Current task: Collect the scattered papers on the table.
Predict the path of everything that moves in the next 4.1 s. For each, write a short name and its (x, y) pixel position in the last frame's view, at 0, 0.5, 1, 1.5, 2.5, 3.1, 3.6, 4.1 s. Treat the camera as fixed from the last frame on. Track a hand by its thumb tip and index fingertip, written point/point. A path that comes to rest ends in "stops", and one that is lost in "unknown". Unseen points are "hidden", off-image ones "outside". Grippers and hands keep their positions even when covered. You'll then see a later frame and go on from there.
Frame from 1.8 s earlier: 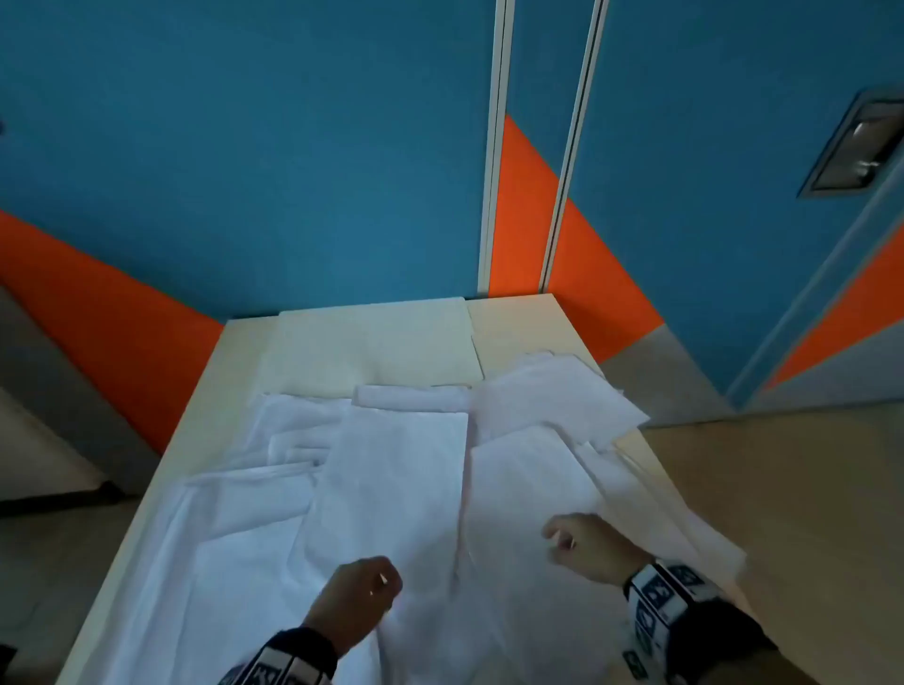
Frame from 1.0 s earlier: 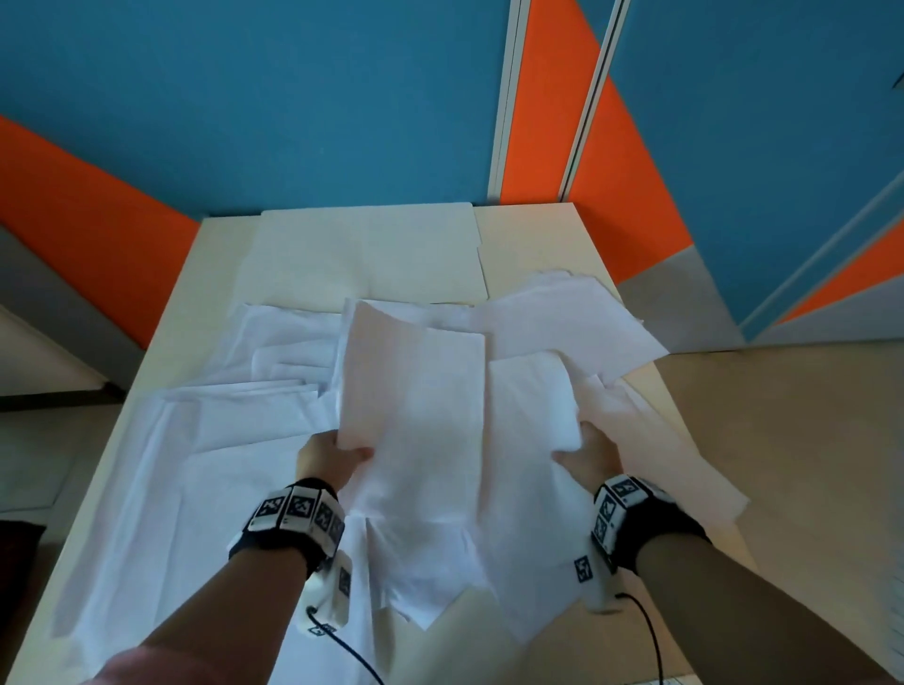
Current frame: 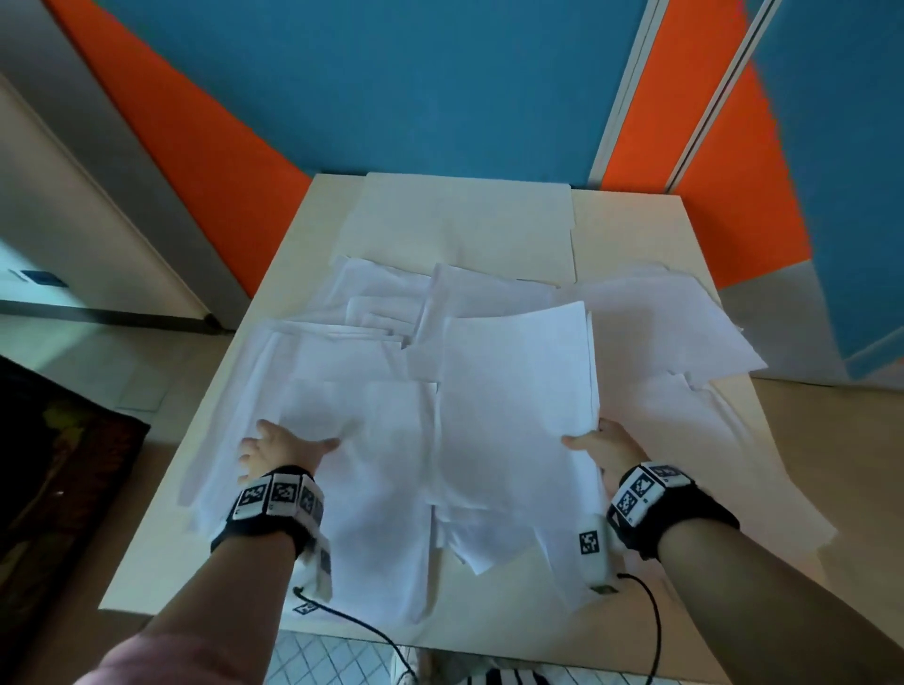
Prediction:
stack of white paper sheets: (517, 412) (525, 418) (465, 439) (484, 409) (474, 412) (475, 400) (446, 423) (476, 413)
left hand: (337, 442)/(262, 436) (301, 399)/(290, 414) (389, 397)/(387, 401) (352, 392)/(347, 386) (231, 424)/(227, 430) (272, 429)/(268, 438) (375, 410)/(376, 413) (310, 443)/(290, 441)
right hand: (559, 444)/(562, 429) (579, 448)/(573, 429) (536, 388)/(531, 403) (538, 433)/(536, 418) (534, 430)/(530, 413) (517, 419)/(514, 398) (503, 426)/(507, 412) (535, 425)/(536, 409)

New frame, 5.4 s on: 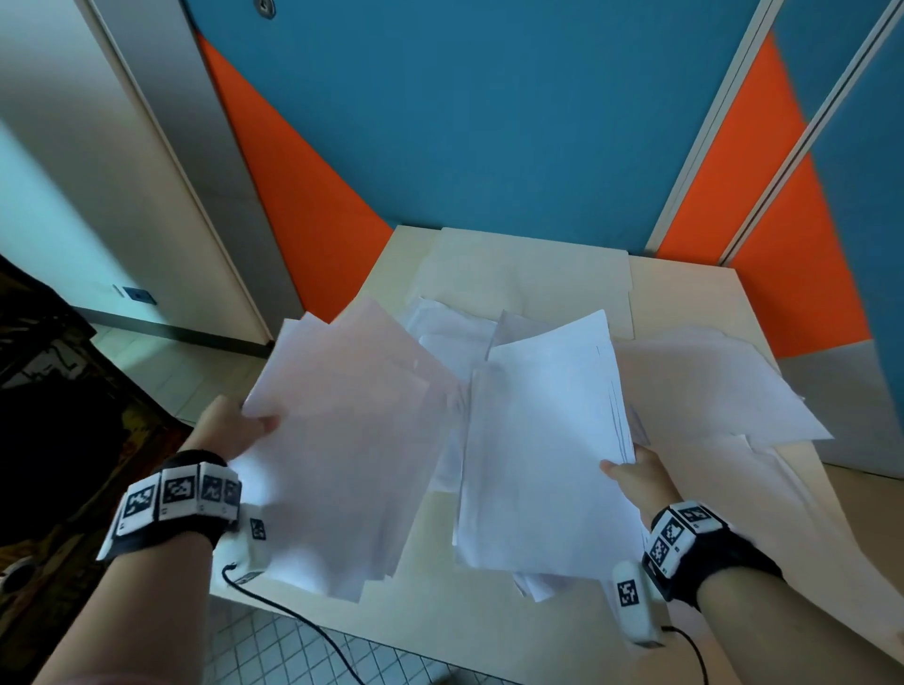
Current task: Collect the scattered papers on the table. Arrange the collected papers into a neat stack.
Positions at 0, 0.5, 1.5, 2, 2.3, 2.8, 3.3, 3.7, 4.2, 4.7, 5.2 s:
stack of white paper sheets: (545, 449) (505, 432) (534, 454) (533, 444) (517, 440) (472, 392) (538, 436) (553, 474) (531, 468) (499, 459) (494, 444)
left hand: (277, 419)/(253, 422) (394, 438)/(388, 436) (486, 437)/(468, 434) (492, 428)/(473, 428) (482, 425)/(464, 427) (435, 399)/(422, 400) (488, 408)/(473, 413) (522, 445)/(511, 438) (494, 442)/(480, 432) (458, 440)/(438, 433) (454, 438)/(433, 434)
right hand: (606, 468)/(601, 459) (582, 437)/(582, 437) (731, 514)/(736, 495) (731, 541)/(796, 521) (751, 529)/(779, 509) (747, 455)/(730, 439) (626, 385)/(629, 371) (592, 399)/(584, 391) (613, 419)/(631, 383) (697, 420)/(746, 448) (702, 419)/(701, 427)

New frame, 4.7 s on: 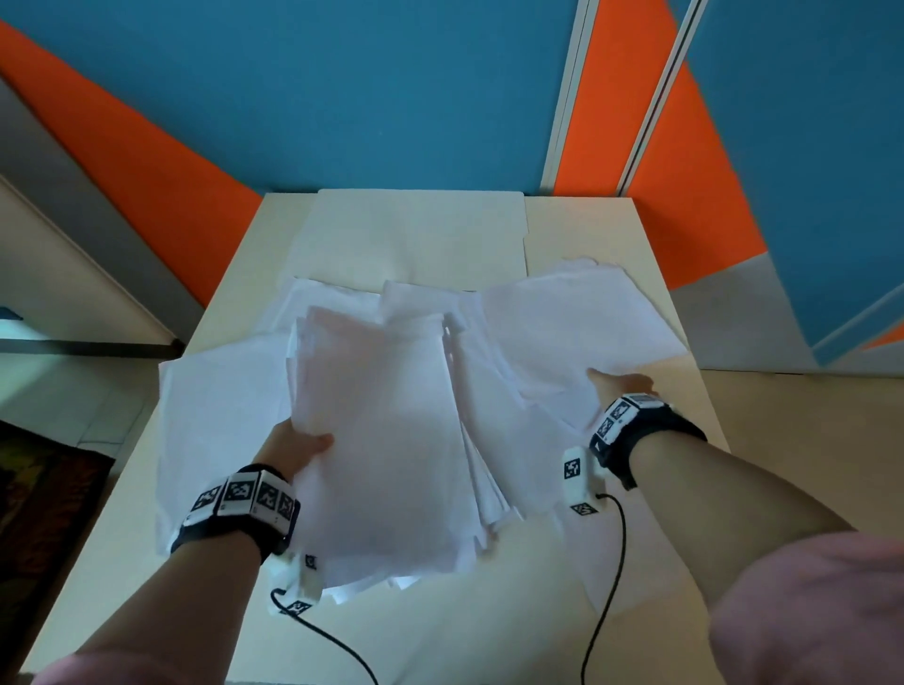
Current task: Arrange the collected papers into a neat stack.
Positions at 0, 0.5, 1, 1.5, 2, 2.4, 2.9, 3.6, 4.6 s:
stack of white paper sheets: (384, 449) (378, 434) (361, 417) (382, 406) (440, 403) (416, 407) (389, 403) (374, 389) (389, 395)
left hand: (331, 440)/(314, 433) (325, 440)/(307, 436) (308, 427)/(288, 424) (332, 407)/(318, 403) (360, 365)/(376, 391) (359, 410)/(355, 414) (335, 407)/(328, 411) (325, 399)/(311, 404) (338, 402)/(323, 403)
right hand: (585, 372)/(637, 391) (593, 368)/(597, 375) (603, 361)/(611, 365) (628, 372)/(621, 378) (506, 421)/(498, 391) (485, 412)/(489, 397) (580, 421)/(614, 392) (613, 466)/(654, 439) (653, 312)/(651, 296)

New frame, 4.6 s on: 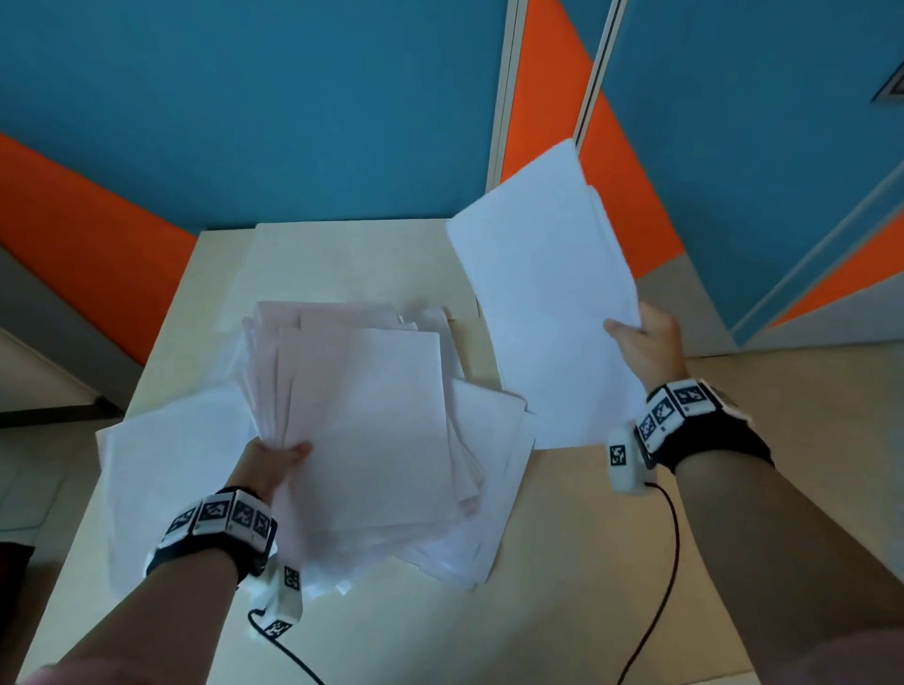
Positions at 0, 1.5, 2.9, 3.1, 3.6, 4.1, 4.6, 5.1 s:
stack of white paper sheets: (364, 431) (502, 376) (519, 408) (526, 408) (527, 408) (508, 402) (449, 430) (467, 399)
left hand: (313, 446)/(295, 449) (338, 442)/(288, 441) (373, 399)/(311, 393) (375, 397)/(354, 400) (289, 391)/(274, 406) (331, 376)/(327, 385) (391, 394)/(381, 399) (306, 427)/(249, 422)
right hand: (611, 322)/(606, 307) (545, 389)/(541, 373) (569, 418)/(565, 410) (573, 422)/(567, 415) (567, 422)/(569, 418) (540, 404)/(549, 387) (519, 344)/(515, 373) (501, 391)/(515, 388)

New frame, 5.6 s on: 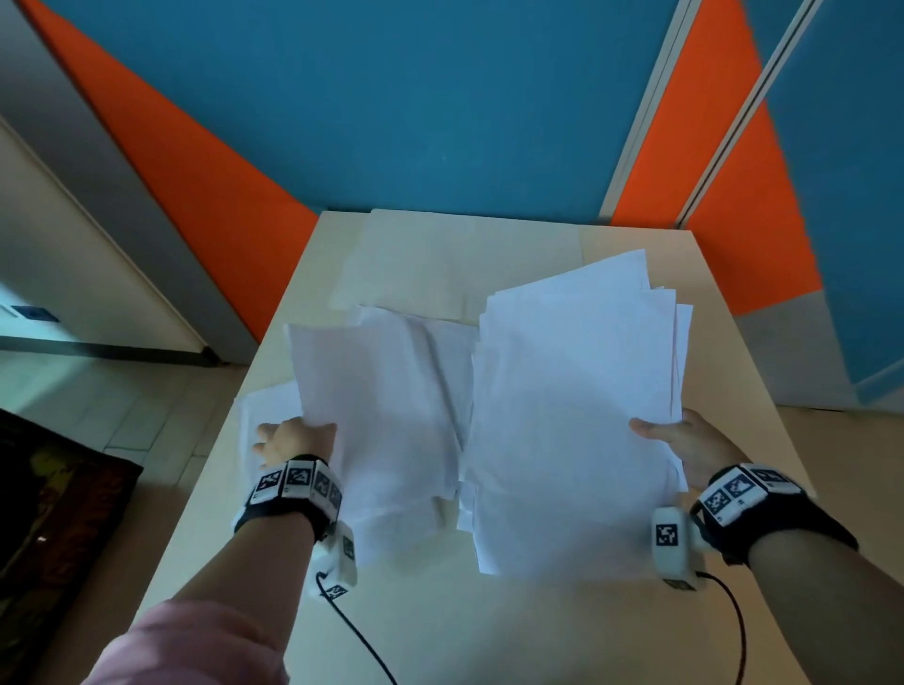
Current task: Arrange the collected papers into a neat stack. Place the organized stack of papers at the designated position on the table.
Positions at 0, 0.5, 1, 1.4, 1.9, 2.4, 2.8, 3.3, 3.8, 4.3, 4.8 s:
stack of white paper sheets: (572, 421) (546, 419) (588, 430) (599, 444) (596, 435) (526, 435) (558, 259) (525, 336) (526, 339) (527, 346) (523, 352)
left hand: (329, 428)/(311, 448) (294, 447)/(254, 427) (367, 395)/(333, 391) (376, 404)/(359, 398) (365, 388)/(363, 386) (483, 415)/(472, 397) (478, 312)/(470, 289) (478, 339)/(465, 300) (479, 317)/(422, 248) (475, 287)/(471, 241) (468, 328)/(445, 286)
right hand: (632, 419)/(635, 410) (593, 404)/(613, 399) (625, 425)/(639, 425) (653, 442)/(655, 438) (636, 422)/(647, 421) (627, 377)/(591, 389) (608, 317)/(620, 297) (574, 357)/(586, 331) (669, 239)/(652, 245) (635, 235)/(643, 271) (592, 350)/(612, 285)

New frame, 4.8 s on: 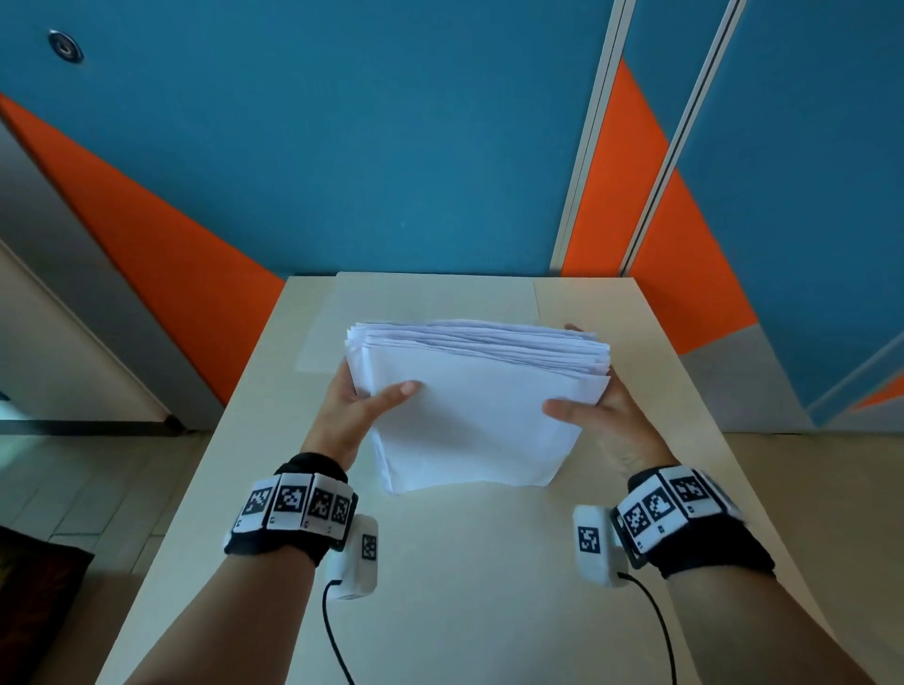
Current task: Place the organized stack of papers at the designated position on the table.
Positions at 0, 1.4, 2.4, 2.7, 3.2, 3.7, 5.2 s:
stack of white paper sheets: (473, 407) (470, 386) (465, 422) (454, 413) (465, 381) (460, 378) (467, 384)
left hand: (419, 388)/(399, 348) (374, 403)/(360, 377) (394, 423)/(383, 394) (375, 407)/(372, 400) (396, 442)/(379, 431) (394, 359)/(397, 357) (417, 379)/(410, 360)
right hand: (533, 402)/(549, 340) (557, 339)/(550, 338) (529, 434)/(535, 400) (535, 439)/(536, 440) (525, 377)/(522, 346) (514, 363)/(523, 347) (505, 401)/(515, 377)

